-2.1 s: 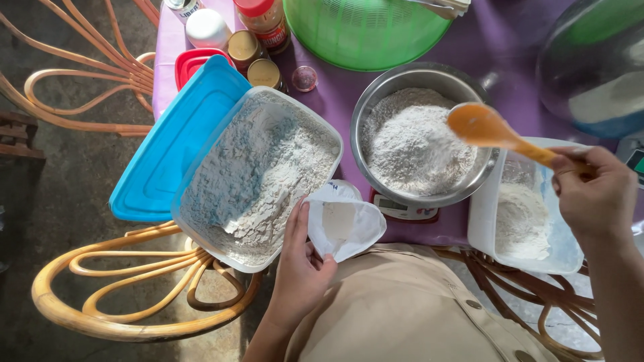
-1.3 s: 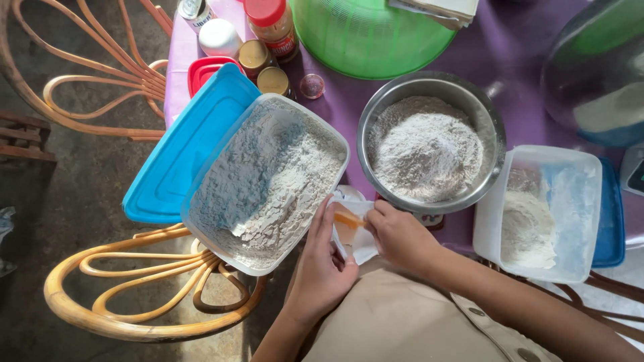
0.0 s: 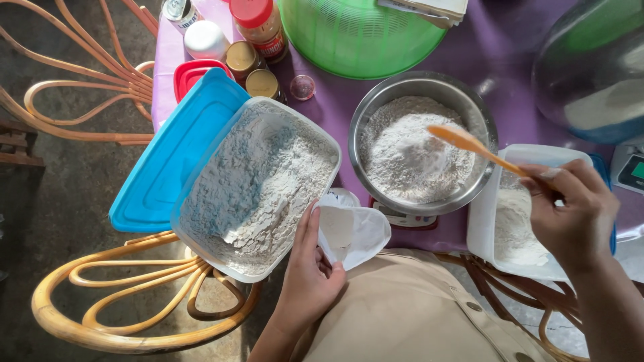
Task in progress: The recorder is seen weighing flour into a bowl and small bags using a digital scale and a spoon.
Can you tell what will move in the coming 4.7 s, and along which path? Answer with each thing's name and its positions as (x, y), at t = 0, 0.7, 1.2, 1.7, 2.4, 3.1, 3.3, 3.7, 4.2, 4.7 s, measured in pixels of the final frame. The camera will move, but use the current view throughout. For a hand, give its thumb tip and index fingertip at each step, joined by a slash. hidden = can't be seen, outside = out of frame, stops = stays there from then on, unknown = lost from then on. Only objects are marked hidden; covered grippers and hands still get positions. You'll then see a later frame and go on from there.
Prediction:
orange plastic spoon: (477, 149) (352, 212) (352, 242) (419, 199) (487, 157) (486, 151) (383, 219) (343, 240) (420, 205) (490, 160)
left hand: (335, 264)/(312, 204) (342, 267)/(319, 205) (339, 266)/(315, 204) (330, 262)/(305, 204) (326, 263)/(300, 210) (327, 264)/(300, 211) (333, 263)/(306, 207) (339, 266)/(313, 206) (333, 266)/(309, 207) (329, 270)/(304, 210)
right hand: (525, 179)/(526, 175) (378, 234)/(376, 224) (381, 240)/(380, 238) (479, 198)/(465, 201) (535, 174)/(528, 173) (555, 173)/(543, 175) (436, 217)/(429, 212) (365, 245)/(368, 241) (480, 202)/(467, 206) (541, 174)/(533, 173)

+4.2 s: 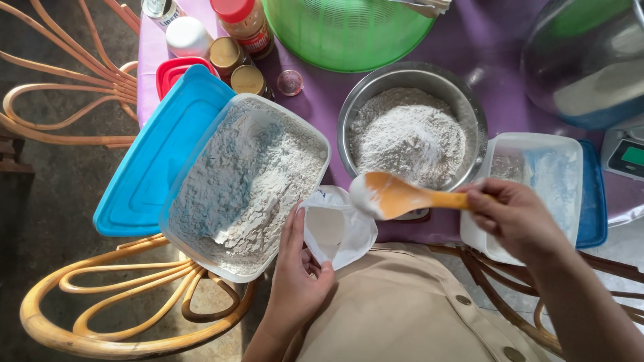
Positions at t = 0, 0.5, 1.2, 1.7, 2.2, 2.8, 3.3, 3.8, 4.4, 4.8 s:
orange plastic spoon: (413, 197) (481, 149) (480, 139) (325, 225) (368, 223) (487, 144) (488, 144) (491, 146) (462, 177) (469, 166)
left hand: (326, 263)/(299, 205) (321, 267)/(294, 207) (322, 268)/(293, 209) (327, 268)/(299, 209) (323, 266)/(293, 208) stops
right hand: (472, 192)/(460, 196) (532, 162)/(524, 161) (536, 165)/(535, 166) (348, 238)/(348, 232) (416, 216)/(406, 217) (534, 162)/(522, 161) (541, 157)/(528, 157) (545, 158)/(532, 158) (517, 178)/(503, 182) (519, 169)/(505, 172)

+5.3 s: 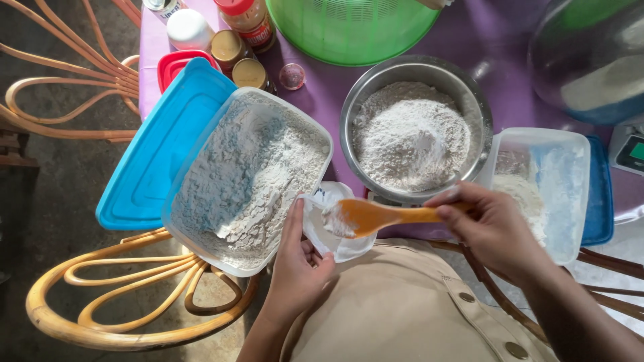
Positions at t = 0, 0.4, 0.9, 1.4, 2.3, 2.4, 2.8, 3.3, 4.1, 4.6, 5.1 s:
orange plastic spoon: (385, 215) (350, 214) (491, 181) outside (610, 152) (534, 141) (311, 125) (301, 163) (446, 107) (335, 106) (283, 157)
small white plastic flour bag: (337, 225) (339, 223) (352, 221) outside (489, 8) stops
left hand: (328, 256)/(296, 198) (334, 258)/(303, 198) (325, 235)/(335, 232) outside outside outside (170, 249)/(153, 247) (179, 244)/(171, 235) (180, 240)/(181, 234) (178, 241)/(185, 232) (178, 241)/(173, 232)
right hand: (441, 210)/(430, 208) (403, 243)/(385, 229) (577, 209)/(562, 201) outside (572, 208)/(572, 191) (540, 189)/(533, 176) (368, 125)/(355, 118) (310, 156)/(310, 157) (491, 119)/(480, 109) (391, 104)/(375, 100) (295, 150)/(289, 151)

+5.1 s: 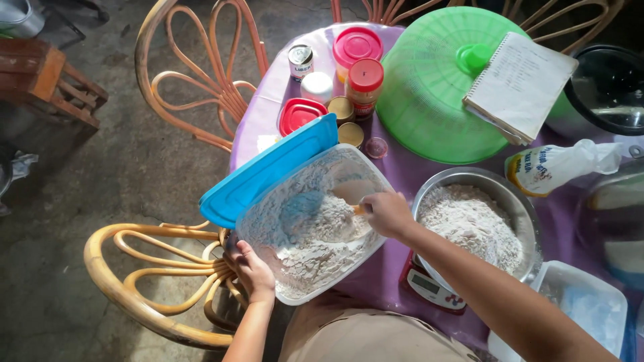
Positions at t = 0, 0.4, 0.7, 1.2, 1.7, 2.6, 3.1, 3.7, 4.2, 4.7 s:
orange plastic spoon: (355, 209) (364, 205) (469, 210) (505, 195) (348, 184) (507, 232) (535, 240) (542, 248) (388, 225) (371, 223)
right hand: (370, 208)/(362, 207) (392, 206)/(386, 206) (500, 225)/(492, 216) (556, 220)/(544, 221) (377, 190)/(369, 182) (537, 254)/(529, 245) (567, 270)/(564, 262) (584, 279)/(582, 274) (422, 237)/(418, 233) (403, 228)/(399, 225)

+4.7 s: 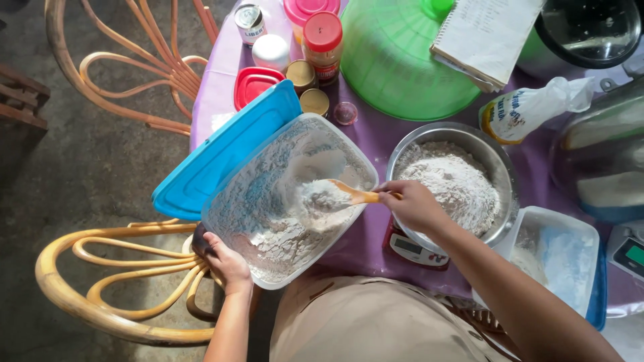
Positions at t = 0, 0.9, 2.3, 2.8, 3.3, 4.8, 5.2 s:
orange plastic spoon: (347, 195) (523, 194) (528, 184) (321, 205) (441, 183) (526, 228) (510, 223)
right hand: (380, 197)/(376, 194) (557, 215)/(554, 208) (558, 219)/(560, 212) (347, 203)/(347, 204) (482, 201)/(473, 196) (579, 248)/(576, 246) (554, 240)/(551, 237)

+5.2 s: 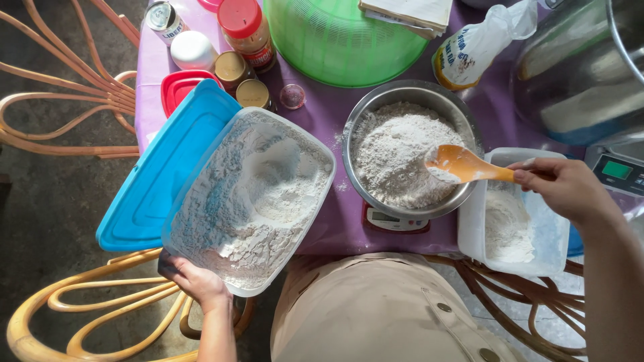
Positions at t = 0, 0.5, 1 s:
orange plastic spoon: (471, 168) (369, 151) (286, 195)
left hand: (167, 259)/(169, 247) (172, 257)/(169, 246) (174, 253)/(150, 250)
right hand: (515, 175)/(513, 172) (418, 174)/(408, 165) (333, 224)/(323, 211)

